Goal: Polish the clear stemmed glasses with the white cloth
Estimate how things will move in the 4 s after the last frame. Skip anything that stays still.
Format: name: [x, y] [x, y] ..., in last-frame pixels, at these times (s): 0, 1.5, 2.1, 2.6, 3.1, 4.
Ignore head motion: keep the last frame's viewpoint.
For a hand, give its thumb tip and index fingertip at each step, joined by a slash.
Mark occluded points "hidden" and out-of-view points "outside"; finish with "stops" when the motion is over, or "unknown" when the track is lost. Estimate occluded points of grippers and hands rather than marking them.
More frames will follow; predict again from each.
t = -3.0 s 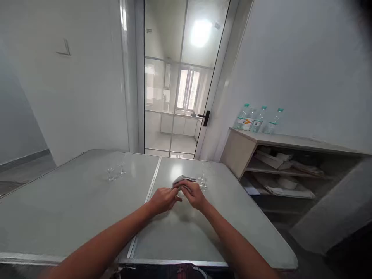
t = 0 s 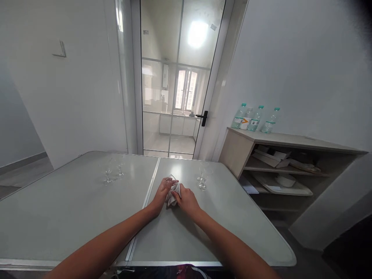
white cloth: [174, 195] [175, 204] [174, 205] [172, 204] [175, 203] [182, 185]
right hand: [173, 192]/[176, 193] [175, 188]/[174, 194] [175, 187]/[174, 193] [172, 194]/[175, 195] [176, 187]/[174, 195] [183, 181]/[182, 185]

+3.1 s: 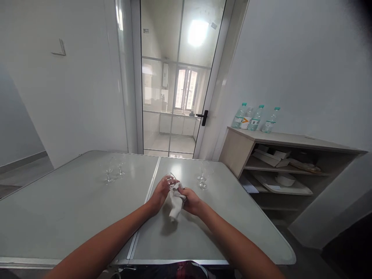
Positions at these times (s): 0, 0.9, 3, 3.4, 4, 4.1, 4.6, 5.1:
white cloth: [176, 202] [182, 184] [189, 183] stops
clear stemmed glass: [173, 184] [176, 189] [180, 193] stops
left hand: [166, 179]/[173, 180] [169, 185]/[171, 176] [181, 205]/[184, 188] stops
right hand: [176, 187]/[174, 194] [184, 180]/[182, 184] [184, 183]/[185, 181] [182, 187]/[183, 185] stops

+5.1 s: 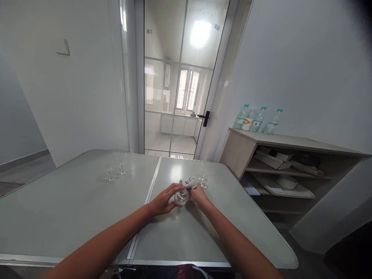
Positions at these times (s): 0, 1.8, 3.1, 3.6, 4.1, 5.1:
white cloth: [189, 184] [189, 185] [189, 186] [187, 194] [188, 208] [186, 207]
clear stemmed glass: [181, 196] [182, 197] [183, 199] [180, 195] [171, 184] [182, 178]
left hand: [181, 205]/[185, 189] [181, 206]/[185, 189] [180, 208]/[187, 191] [181, 203]/[184, 186] [175, 184]/[171, 175] [175, 185]/[172, 174]
right hand: [185, 189]/[185, 187] [184, 191]/[182, 191] [183, 193]/[182, 195] [183, 194]/[184, 195] [187, 200]/[179, 198] [186, 201]/[179, 190]

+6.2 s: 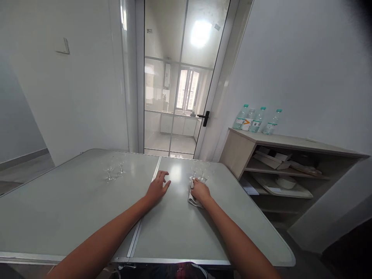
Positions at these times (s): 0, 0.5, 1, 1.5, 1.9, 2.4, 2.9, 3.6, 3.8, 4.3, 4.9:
white cloth: [193, 198] [189, 194] [182, 195] [177, 196] [178, 195] [184, 197] [181, 200] [181, 180] [177, 182] [182, 183] [183, 185]
clear stemmed glass: [122, 164] [122, 164] [124, 163] [128, 163] [144, 170] [161, 186] [171, 185] [171, 182] [172, 182] [176, 186] [177, 189]
left hand: [168, 181]/[169, 176] [136, 165]/[133, 157] [133, 165]/[129, 158] [136, 163]/[137, 162] [145, 161]/[145, 162] [163, 171]/[165, 169] [175, 189]/[176, 176] [172, 186]/[174, 173] [171, 186]/[172, 178] [177, 192]/[177, 180] [178, 195]/[177, 185]
right hand: [195, 191]/[193, 180] [194, 189]/[191, 184] [188, 192]/[183, 189] [182, 197]/[178, 177] [183, 189]/[178, 186] [184, 186]/[183, 188] [181, 194]/[180, 196] [186, 179]/[182, 182] [183, 185]/[182, 186] [182, 182]/[182, 176] [184, 183]/[181, 180]

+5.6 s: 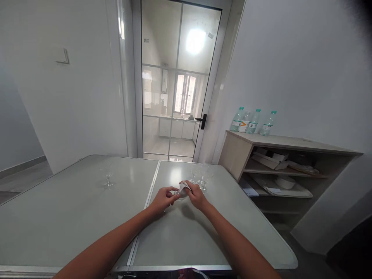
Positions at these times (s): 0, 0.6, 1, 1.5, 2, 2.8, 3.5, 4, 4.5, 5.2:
left hand: [181, 195]/[180, 192] [180, 201]/[182, 190] [176, 198]/[176, 187] [177, 199]/[178, 187] [176, 203]/[179, 188] [176, 201]/[178, 188] [176, 200]/[178, 186] [176, 195]/[175, 183] [175, 202]/[178, 189] [179, 198]/[175, 203]
right hand: [185, 187]/[179, 186] [184, 188]/[180, 189] [184, 186]/[180, 182] [183, 188]/[179, 185] [183, 191]/[178, 188] [183, 191]/[178, 189] [184, 191]/[178, 188] [189, 184]/[185, 177] [183, 189]/[179, 179] [184, 196]/[177, 191]

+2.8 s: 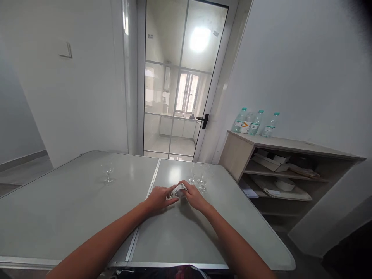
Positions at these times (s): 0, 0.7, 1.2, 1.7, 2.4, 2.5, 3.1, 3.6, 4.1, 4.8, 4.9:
white cloth: [180, 190] [180, 189] [182, 184] [181, 193] [182, 193] [182, 194] [183, 192] [177, 189] [183, 202] [177, 186] [180, 191]
left hand: [176, 200]/[178, 186] [176, 198]/[177, 185] [176, 194]/[175, 182] [175, 200]/[177, 187] [179, 197]/[175, 202] [179, 198]/[172, 202] [177, 195]/[174, 192] [175, 198]/[171, 196] [176, 193]/[173, 188] [174, 197]/[173, 195] [177, 201]/[176, 194]
right hand: [183, 190]/[178, 188] [183, 190]/[178, 187] [189, 183]/[185, 176] [183, 188]/[179, 178] [184, 195]/[176, 190] [183, 196]/[176, 191] [187, 183]/[185, 178] [181, 194]/[175, 185] [186, 183]/[184, 186] [179, 194]/[173, 189] [181, 189]/[176, 189]

